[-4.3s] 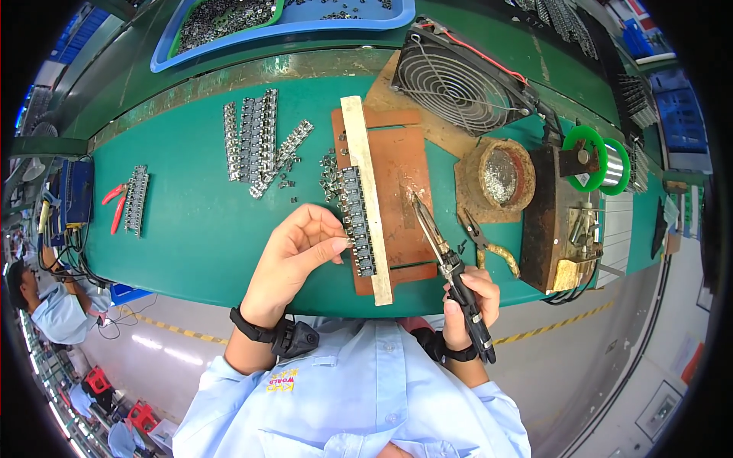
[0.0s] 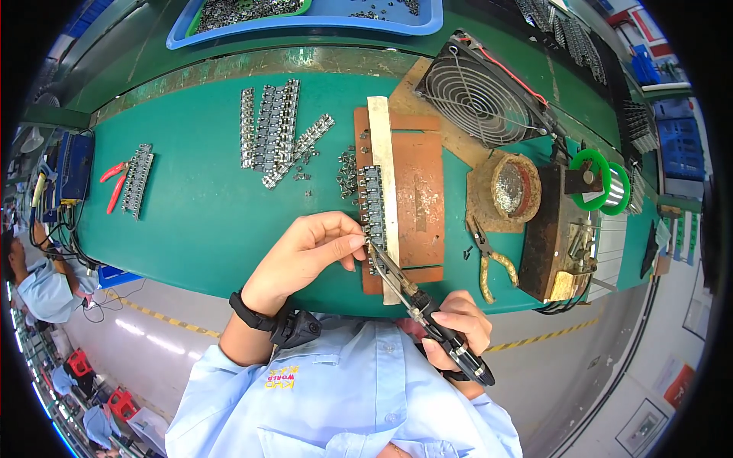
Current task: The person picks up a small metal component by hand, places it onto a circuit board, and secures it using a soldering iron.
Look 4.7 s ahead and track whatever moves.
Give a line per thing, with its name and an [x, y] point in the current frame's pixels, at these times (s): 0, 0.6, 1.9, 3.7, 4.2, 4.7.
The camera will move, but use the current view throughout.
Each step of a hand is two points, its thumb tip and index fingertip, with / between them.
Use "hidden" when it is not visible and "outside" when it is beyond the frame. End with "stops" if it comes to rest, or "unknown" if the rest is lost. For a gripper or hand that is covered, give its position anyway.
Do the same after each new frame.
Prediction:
black soldering iron: [431, 317] [503, 290] [440, 316] [434, 317] [429, 315] [506, 287]
right hand: [418, 338]/[438, 315] [479, 296]/[509, 285] [428, 336]/[455, 312] [422, 340]/[449, 313] [418, 334]/[442, 311] [490, 292]/[519, 279]

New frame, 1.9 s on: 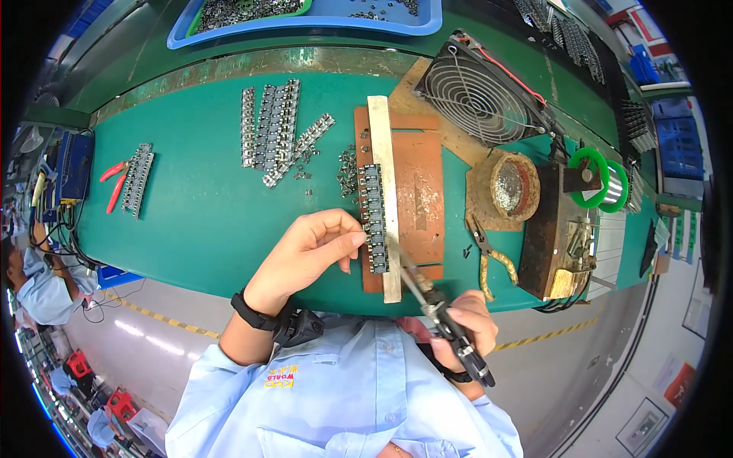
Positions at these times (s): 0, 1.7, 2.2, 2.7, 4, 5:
black soldering iron: [441, 315] [435, 316] [430, 314] [506, 287] [464, 283] [471, 270]
right hand: [429, 335]/[455, 311] [423, 339]/[450, 311] [419, 333]/[443, 310] [490, 292]/[520, 279] [449, 303]/[473, 276] [473, 292]/[479, 267]

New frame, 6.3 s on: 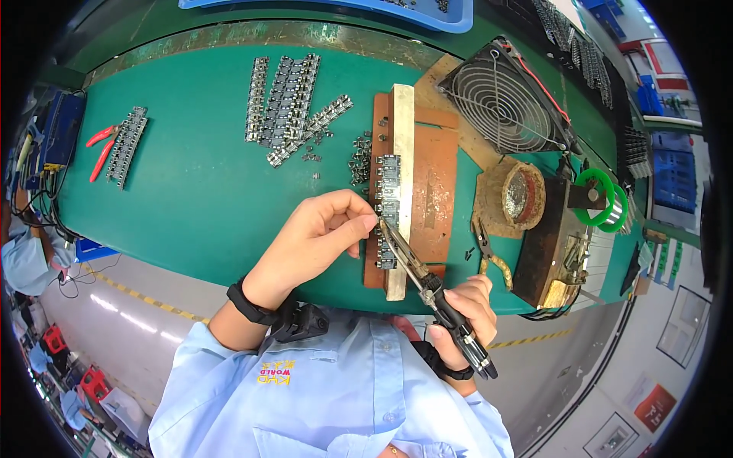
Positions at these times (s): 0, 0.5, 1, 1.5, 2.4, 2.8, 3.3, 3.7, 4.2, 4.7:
black soldering iron: hidden [441, 300] [439, 306] [452, 302] [442, 275] [432, 256] [429, 248] [449, 263] [462, 277] [463, 275]
small metal component: hidden hidden hidden hidden hidden hidden hidden hidden [310, 179] [343, 217]

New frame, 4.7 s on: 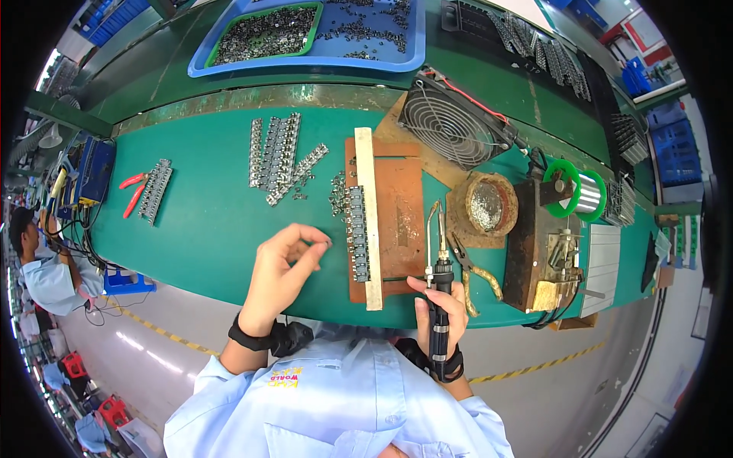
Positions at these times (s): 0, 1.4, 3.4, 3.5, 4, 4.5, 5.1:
black soldering iron: [441, 286] hidden hidden [408, 326] stops
small metal component: [329, 243] hidden [356, 259] stops

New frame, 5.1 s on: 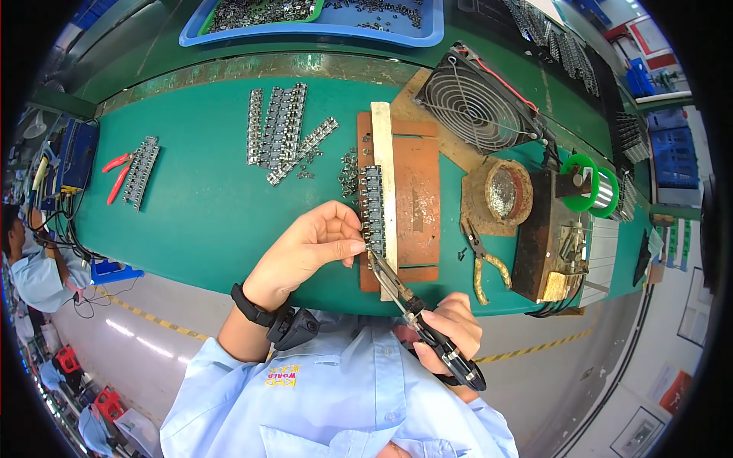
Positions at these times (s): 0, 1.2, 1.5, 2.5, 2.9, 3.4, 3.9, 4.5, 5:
black soldering iron: [421, 318] [422, 320] [424, 321] [460, 317] [442, 319] [440, 318] [494, 307] [457, 286] [453, 286]
right hand: [413, 340]/[425, 314] [413, 339]/[430, 314] [415, 337]/[431, 313] [454, 342]/[480, 310] [432, 345]/[456, 317] [429, 346]/[454, 318] [462, 336]/[497, 315] [436, 298]/[460, 287] [432, 298]/[457, 289]

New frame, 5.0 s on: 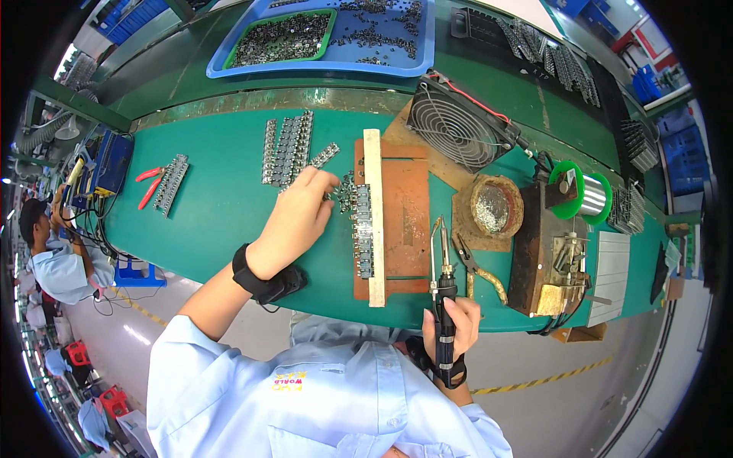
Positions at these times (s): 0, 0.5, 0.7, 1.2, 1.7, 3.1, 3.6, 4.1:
black soldering iron: [446, 299] [446, 297] [447, 298] [445, 298] [448, 299] hidden [446, 299] [428, 336]
small metal component: hidden hidden [331, 205] [333, 254] [350, 261] [360, 268] stops
left hand: [327, 204]/[334, 184] [317, 212]/[322, 198] [320, 209]/[324, 199] [324, 259]/[327, 253] [347, 266]/[347, 259] [355, 269]/[349, 265] stops

